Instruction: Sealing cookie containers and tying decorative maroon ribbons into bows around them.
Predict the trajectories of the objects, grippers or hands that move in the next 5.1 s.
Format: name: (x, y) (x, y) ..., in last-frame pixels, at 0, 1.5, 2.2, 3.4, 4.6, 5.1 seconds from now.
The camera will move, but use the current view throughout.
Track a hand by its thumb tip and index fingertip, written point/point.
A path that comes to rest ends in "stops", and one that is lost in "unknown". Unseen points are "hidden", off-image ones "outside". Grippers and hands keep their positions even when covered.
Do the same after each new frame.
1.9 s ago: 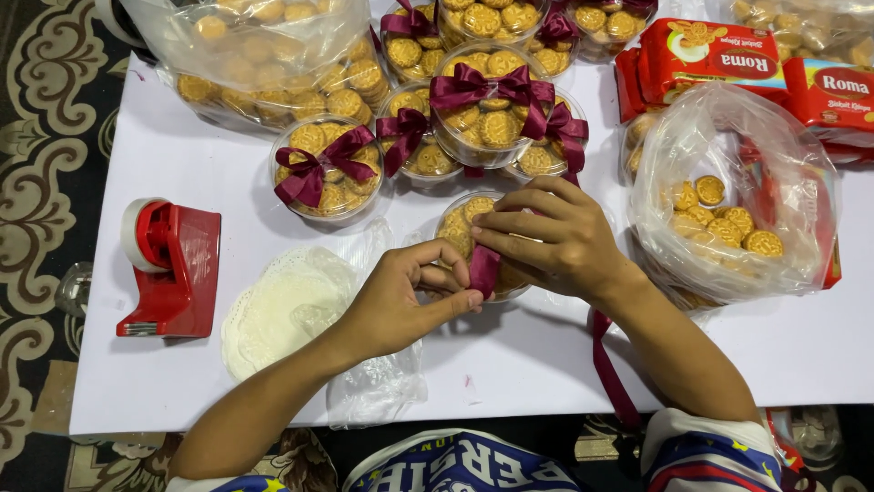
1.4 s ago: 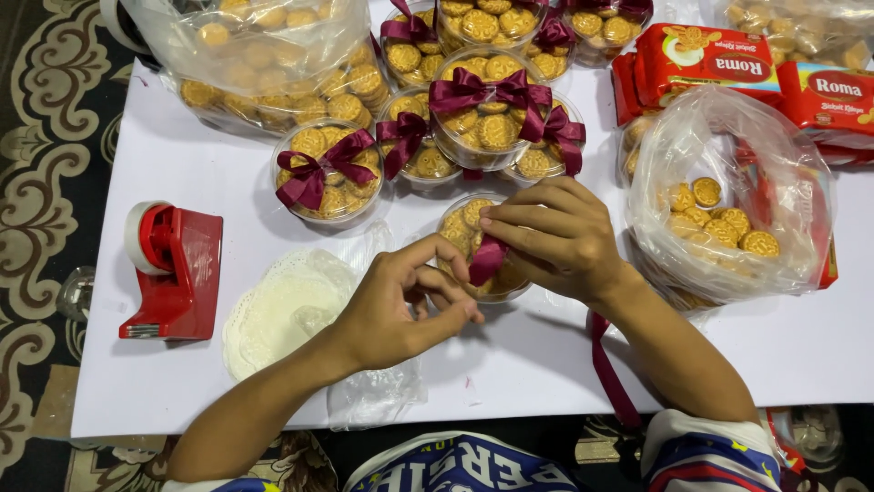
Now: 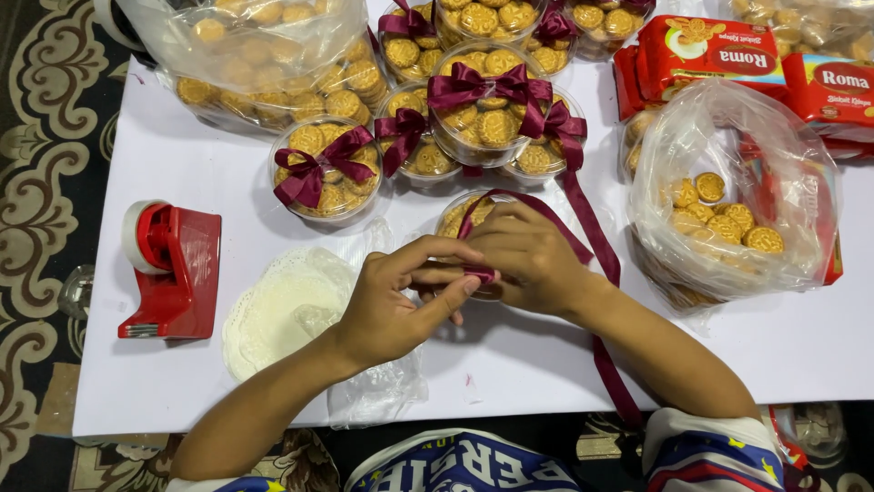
short maroon satin ribbon: (479, 273) (532, 317) (482, 233) (473, 261) (440, 273) (428, 242)
left hand: (477, 284)/(484, 263) (482, 348)/(488, 247) (488, 265)/(431, 126) (479, 287)/(473, 194) (467, 317)/(405, 172) (453, 265)/(378, 145)
right hand: (465, 274)/(462, 270) (544, 190)/(533, 181) (480, 251)/(479, 265) (506, 236)/(489, 262) (453, 279)/(442, 271) (463, 300)/(478, 307)

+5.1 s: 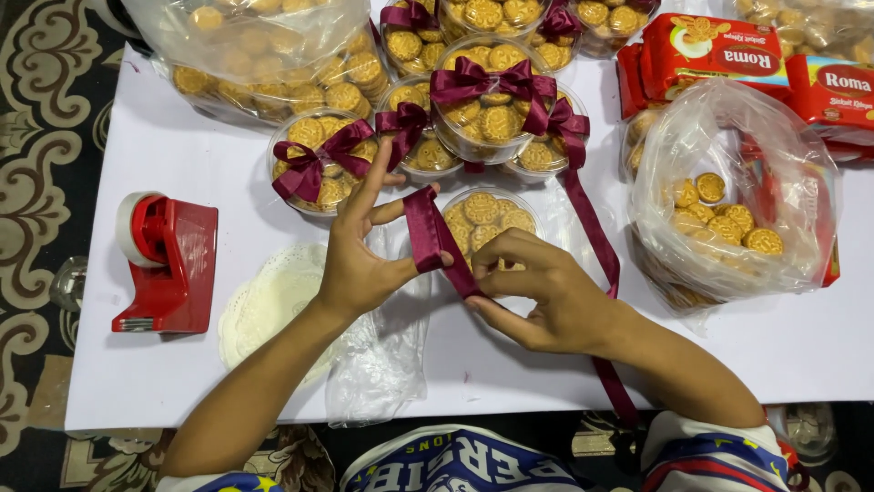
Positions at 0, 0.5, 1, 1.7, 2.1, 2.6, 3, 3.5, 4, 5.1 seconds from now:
short maroon satin ribbon: (432, 238) (450, 279) (458, 300) (454, 288) (444, 271) (458, 259) (451, 263) (454, 264) (455, 264) (447, 252)
left hand: (457, 262)/(382, 138) (474, 299)/(444, 188) (474, 308)/(445, 184) (476, 312)/(431, 172) (472, 310)/(397, 162) (481, 308)/(414, 187) (470, 279)/(411, 180) (475, 287)/(426, 188) (474, 298)/(424, 187) (467, 285)/(408, 171)
right hand: (467, 297)/(481, 305) (475, 302)/(457, 297) (462, 307)/(433, 266) (459, 287)/(463, 269) (462, 320)/(453, 323) (472, 248)/(478, 231) (458, 262)/(450, 239) (455, 265)/(450, 250) (468, 258)/(454, 256) (469, 254)/(459, 241)

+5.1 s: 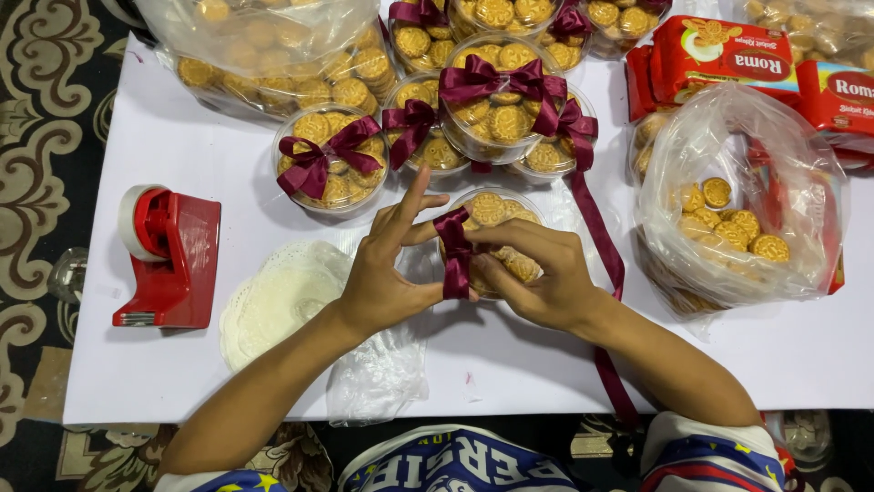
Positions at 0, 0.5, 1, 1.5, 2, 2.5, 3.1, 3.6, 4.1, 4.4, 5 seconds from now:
short maroon satin ribbon: (455, 253) (446, 253) (454, 257) (467, 270) (455, 262) (457, 268) (463, 268) (453, 256) (457, 265) stops
left hand: (474, 286)/(418, 170) (470, 278)/(400, 151) (468, 277)/(423, 182) (483, 314)/(448, 187) (478, 286)/(420, 164) (466, 282)/(429, 188) (472, 285)/(440, 191) (466, 277)/(411, 171) (480, 299)/(414, 165) (482, 306)/(448, 181) (474, 289)/(470, 204)
right hand: (477, 255)/(467, 242) (482, 301)/(482, 300) (464, 283)/(472, 292) (489, 253)/(501, 263) (477, 304)/(497, 314) (491, 256)/(484, 268) (487, 251)/(487, 256) (476, 284)/(480, 291) (499, 253)/(502, 264) (497, 274)/(501, 281) (495, 261)/(500, 258)

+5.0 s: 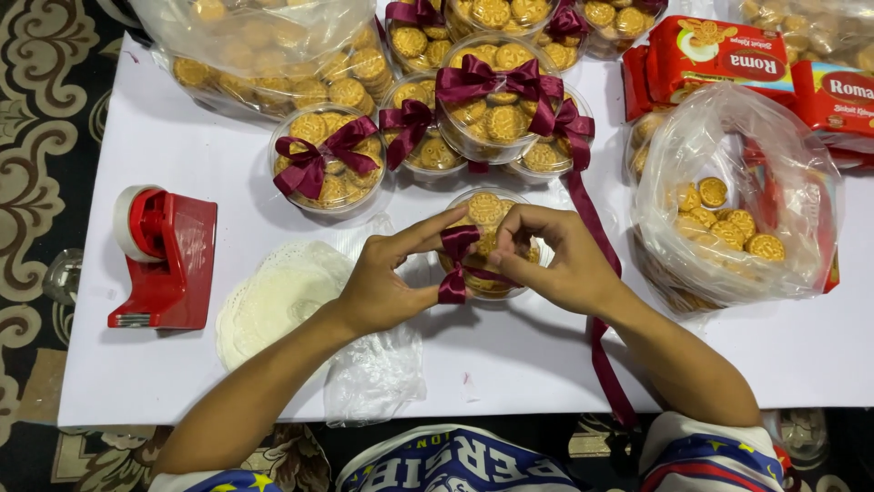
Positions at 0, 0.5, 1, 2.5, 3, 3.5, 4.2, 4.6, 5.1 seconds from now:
short maroon satin ribbon: (457, 267) (462, 271) (462, 268) (451, 243) (466, 246) stops
left hand: (471, 289)/(467, 203) (473, 295)/(474, 221) (471, 291)/(468, 216) (454, 257)/(457, 215) (451, 267)/(477, 244) (441, 263)/(434, 239) (447, 258)/(433, 212) (442, 256)/(419, 202) (452, 261)/(445, 210)
right hand: (492, 261)/(497, 258) (476, 257)/(487, 257) (498, 249)/(493, 237) (475, 280)/(484, 281) (464, 283)/(474, 283) (486, 264)/(488, 264) (453, 278)/(479, 297) (447, 285)/(477, 303) (508, 248)/(514, 267)

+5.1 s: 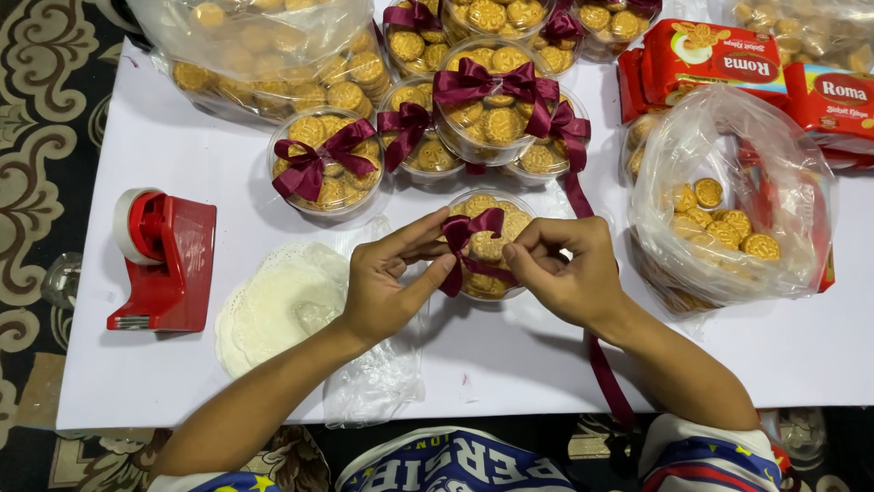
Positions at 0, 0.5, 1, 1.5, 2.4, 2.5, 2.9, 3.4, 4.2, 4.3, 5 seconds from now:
short maroon satin ribbon: (460, 251) (475, 260) (463, 255) (450, 243) (456, 251) (461, 255) (457, 257) (454, 261) (454, 278) (451, 276) (460, 275)
left hand: (451, 261)/(443, 211) (470, 278)/(473, 234) (448, 266)/(448, 212) (433, 247)/(428, 189) (458, 261)/(443, 231) (457, 262)/(442, 230) (462, 264)/(439, 244) (459, 261)/(430, 242) (464, 287)/(462, 238) (461, 280)/(460, 235) (459, 282)/(456, 259)
right hand: (505, 248)/(512, 267) (477, 265)/(486, 270) (495, 247)/(495, 190) (472, 271)/(473, 314) (452, 275)/(462, 278) (455, 279)/(469, 284) (453, 271)/(472, 282) (449, 288)/(467, 295) (473, 263)/(475, 249) (480, 257)/(485, 248) (476, 264)/(470, 224)

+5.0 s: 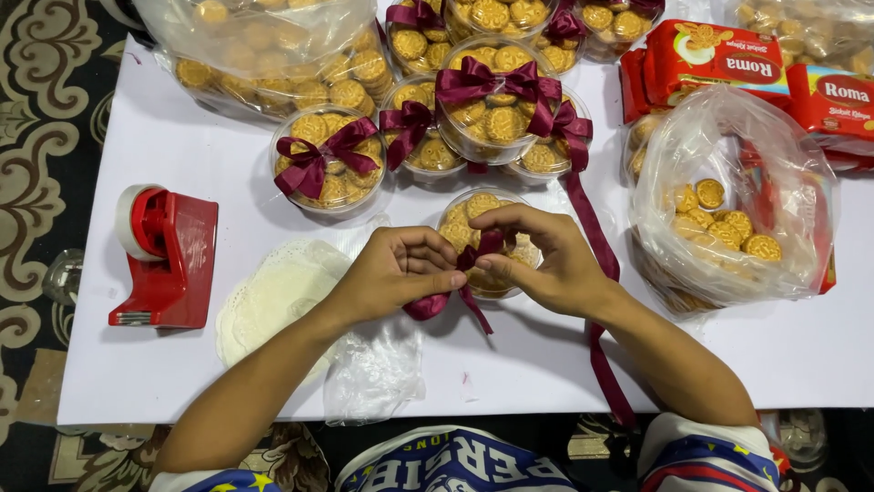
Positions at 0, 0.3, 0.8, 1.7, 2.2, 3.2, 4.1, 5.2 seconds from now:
short maroon satin ribbon: (462, 273) (450, 268) (452, 279) (456, 280) (442, 252) (459, 243) (451, 248) (458, 252)
left hand: (460, 280)/(458, 257) (452, 260)/(449, 243) (465, 279)/(471, 265) (456, 280)/(459, 267) (442, 245)/(439, 235) (461, 251)/(455, 226) (448, 249)/(433, 239) (462, 263)/(444, 225)
right hand: (478, 263)/(473, 223) (469, 308)/(471, 301) (469, 271)/(473, 271) (475, 263)/(482, 268) (453, 288)/(455, 287) (456, 275)/(482, 299) (451, 288)/(478, 311) (475, 255)/(480, 256)

